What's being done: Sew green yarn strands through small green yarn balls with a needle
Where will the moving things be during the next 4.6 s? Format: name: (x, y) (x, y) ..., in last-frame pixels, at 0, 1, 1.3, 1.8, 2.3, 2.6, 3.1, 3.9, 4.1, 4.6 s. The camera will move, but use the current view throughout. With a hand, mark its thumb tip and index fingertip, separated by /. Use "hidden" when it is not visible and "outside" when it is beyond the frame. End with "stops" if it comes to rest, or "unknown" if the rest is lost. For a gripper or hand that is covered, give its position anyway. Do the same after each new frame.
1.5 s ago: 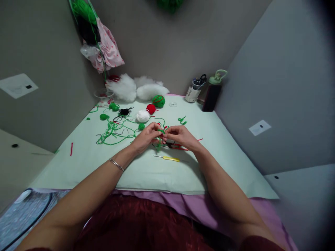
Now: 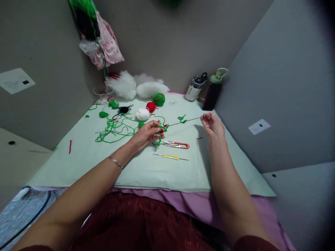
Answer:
needle threaded with black yarn: (204, 116) (165, 131) (164, 129) (167, 128) (166, 125) (165, 125) (165, 125) (168, 127) (167, 128) (166, 125)
left hand: (163, 129)/(159, 127) (162, 128)/(160, 126) (161, 121)/(161, 128) (163, 127)/(159, 128) stops
right hand: (211, 113)/(211, 114) (164, 132)/(161, 127) (164, 129)/(165, 131) (170, 125)/(164, 123) (170, 125)/(168, 127) (169, 125)/(167, 128) (170, 125)/(168, 129) (170, 128)/(169, 129) (167, 129)/(167, 130) (169, 127)/(166, 127)

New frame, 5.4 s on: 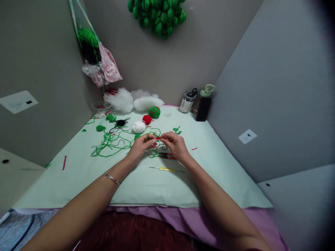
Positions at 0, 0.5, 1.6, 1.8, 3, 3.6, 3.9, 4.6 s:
small red and green crocheted watermelon slice: (157, 139) (153, 140) (138, 131) (142, 132) (155, 141) (150, 142) (143, 136) (149, 136)
needle threaded with black yarn: (160, 138) (156, 140) (229, 116) (206, 116) (159, 141) (184, 126) (220, 118) (159, 139)
left hand: (159, 140)/(155, 140) (159, 143)/(155, 144) (144, 134)/(140, 134) (147, 133)/(144, 133) (158, 142)/(156, 140) (154, 138)/(150, 138) (144, 133)/(141, 132) (154, 136)/(149, 134)
right hand: (161, 139)/(160, 140) (158, 142)/(157, 144) (229, 115)/(229, 120) (205, 119)/(206, 116) (158, 141)/(160, 143) (190, 121)/(195, 112) (222, 118)/(223, 119) (161, 140)/(160, 142)

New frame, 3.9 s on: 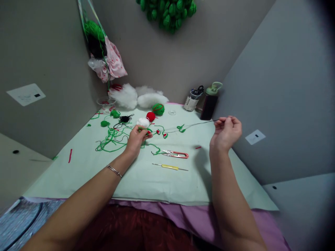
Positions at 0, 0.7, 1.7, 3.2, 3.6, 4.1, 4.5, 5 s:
small red and green crocheted watermelon slice: (147, 132) (153, 133) (153, 134) (159, 136) (157, 136) (149, 133) (148, 132) (155, 135)
needle threaded with black yarn: (228, 117) (163, 136) (163, 137) (162, 136) (161, 137) (178, 129) (233, 114) (164, 136)
left hand: (149, 130)/(145, 129) (158, 133)/(153, 131) (160, 136)/(155, 133) (163, 136)/(161, 135) (161, 136)/(159, 135) (157, 134)/(153, 133) (155, 132)/(151, 131) (160, 138)/(159, 134)
right hand: (230, 117)/(231, 118) (166, 138)/(164, 140) (166, 139)/(164, 141) (163, 135)/(163, 138) (163, 138)/(161, 138) (176, 129)/(174, 132) (233, 115)/(228, 118) (168, 136)/(165, 138)

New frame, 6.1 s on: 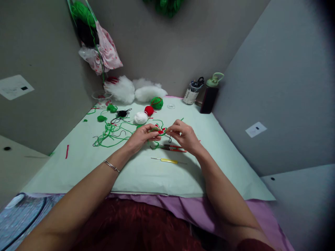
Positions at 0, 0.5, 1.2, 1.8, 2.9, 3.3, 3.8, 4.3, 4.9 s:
small red and green crocheted watermelon slice: (160, 132) (161, 135) (156, 131) (156, 134) (159, 138) (161, 143) (163, 142) (149, 126) (150, 124)
needle threaded with black yarn: (165, 132) (166, 134) (159, 133) (167, 132) (167, 127) (165, 133) (164, 133) (196, 113) (182, 124)
left hand: (160, 133)/(159, 131) (161, 135)/(162, 134) (161, 132)/(157, 131) (159, 132)/(155, 130) (162, 136)/(159, 134) (163, 140)/(160, 138) (164, 139)/(163, 139) (151, 125)/(150, 121) (151, 125)/(151, 120)
right hand: (168, 132)/(165, 134) (167, 135)/(165, 136) (160, 135)/(158, 134) (169, 130)/(169, 132) (169, 127)/(167, 128) (165, 133)/(166, 137) (164, 135)/(163, 138) (197, 113)/(195, 110) (184, 127)/(182, 123)

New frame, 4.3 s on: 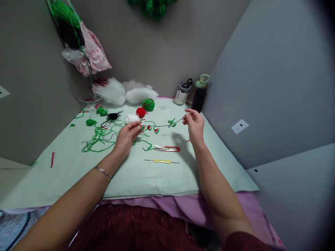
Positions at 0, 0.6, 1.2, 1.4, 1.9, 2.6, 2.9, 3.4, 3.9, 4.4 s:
small red and green crocheted watermelon slice: (140, 128) (141, 126) (144, 128) (146, 129) (148, 129) (150, 130) (151, 130) (151, 131) (145, 128) (135, 123)
needle threaded with black yarn: (186, 113) (174, 125) hidden hidden hidden hidden hidden hidden (172, 129) (177, 128)
red-handled thread snips: (167, 148) (167, 148) (165, 138) (165, 133) (159, 133) (159, 134) (160, 134) (160, 135) (162, 152) (164, 159)
left hand: (143, 127)/(141, 123) (143, 127)/(143, 122) (144, 128)/(145, 123) (146, 129)/(147, 124) (148, 129)/(147, 126) (149, 132)/(148, 129) (151, 132)/(149, 130) (151, 133)/(149, 130) (146, 128)/(144, 126) (133, 122)/(134, 120)
right hand: (187, 114)/(185, 111) (175, 127)/(173, 123) (162, 139)/(164, 143) (162, 128)/(165, 137) (153, 135)/(160, 141) (152, 134)/(157, 141) (153, 133)/(156, 141) (152, 134)/(156, 141) (160, 143)/(159, 149) (180, 127)/(179, 131)

